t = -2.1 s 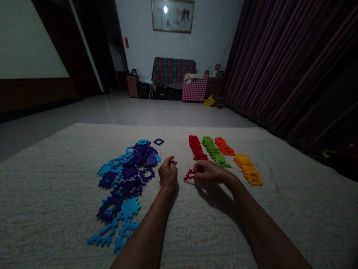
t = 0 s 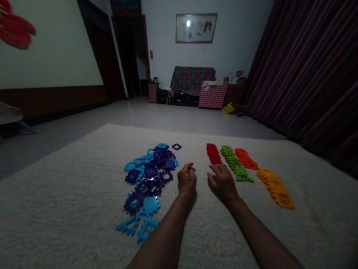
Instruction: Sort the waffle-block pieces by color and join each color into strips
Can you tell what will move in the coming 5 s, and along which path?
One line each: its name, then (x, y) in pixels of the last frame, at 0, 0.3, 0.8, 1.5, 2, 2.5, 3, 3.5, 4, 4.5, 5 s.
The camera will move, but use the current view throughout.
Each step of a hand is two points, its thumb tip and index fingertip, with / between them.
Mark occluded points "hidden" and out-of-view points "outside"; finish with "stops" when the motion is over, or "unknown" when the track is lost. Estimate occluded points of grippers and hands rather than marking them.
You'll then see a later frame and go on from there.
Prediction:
bunch of light blue and purple waffle pieces: (141, 214) (141, 214) (141, 214) (141, 214) (141, 214) (138, 216) (144, 217) (154, 208) (178, 166) (181, 166) (183, 165)
left hand: (190, 170)/(193, 164) (191, 170)/(194, 164) (192, 170)/(194, 165) (183, 166)/(188, 162) (138, 169)/(143, 164) (140, 188)/(145, 180) (149, 187)/(153, 179) (154, 182)/(159, 175) (176, 156)/(179, 151) (150, 156)/(147, 152) (152, 160)/(151, 154)
right hand: (210, 172)/(208, 168) (208, 175)/(206, 175) (211, 174)/(208, 173) (214, 174)/(210, 171) (180, 192)/(181, 183) (139, 223)/(144, 194) (148, 220)/(149, 195) (157, 207)/(155, 191) (179, 171)/(177, 162) (184, 169)/(183, 163) (184, 168)/(183, 163)

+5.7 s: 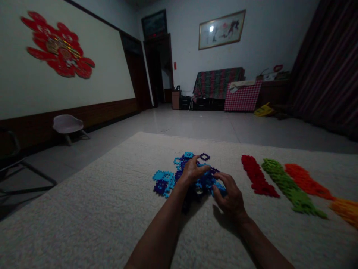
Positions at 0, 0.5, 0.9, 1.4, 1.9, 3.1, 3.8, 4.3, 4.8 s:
bunch of light blue and purple waffle pieces: (218, 185) (208, 185) (214, 208) stops
light blue open waffle piece: (200, 164) (197, 175) (197, 175) (197, 175) hidden hidden hidden hidden hidden
bunch of light blue waffle pieces: (166, 180) (167, 184) (167, 186) (168, 185) (167, 185) (190, 183) (197, 182) (206, 192) (206, 192)
right hand: (215, 185)/(214, 177) (204, 193)/(201, 183) (169, 199)/(171, 185) (175, 196)/(175, 186) (172, 192)/(171, 179) (191, 180)/(187, 174) (207, 174)/(204, 169) (227, 178)/(228, 174) (229, 178)/(226, 176)

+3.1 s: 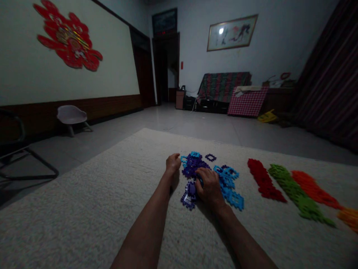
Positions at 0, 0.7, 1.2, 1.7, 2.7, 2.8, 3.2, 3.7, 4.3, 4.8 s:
bunch of light blue waffle pieces: (200, 182) (206, 181) (216, 191) stops
light blue square waffle piece: hidden hidden hidden hidden (234, 171) (234, 171) (234, 171) (241, 177) (242, 186) (241, 179)
right hand: (199, 179)/(194, 173) (216, 174)/(212, 169) (235, 180)/(234, 177) (236, 180)/(233, 178) (231, 183)/(231, 177) (230, 185)/(231, 178) (231, 188)/(227, 178) (242, 184)/(239, 173) (239, 190)/(238, 175) (238, 185)/(235, 173)

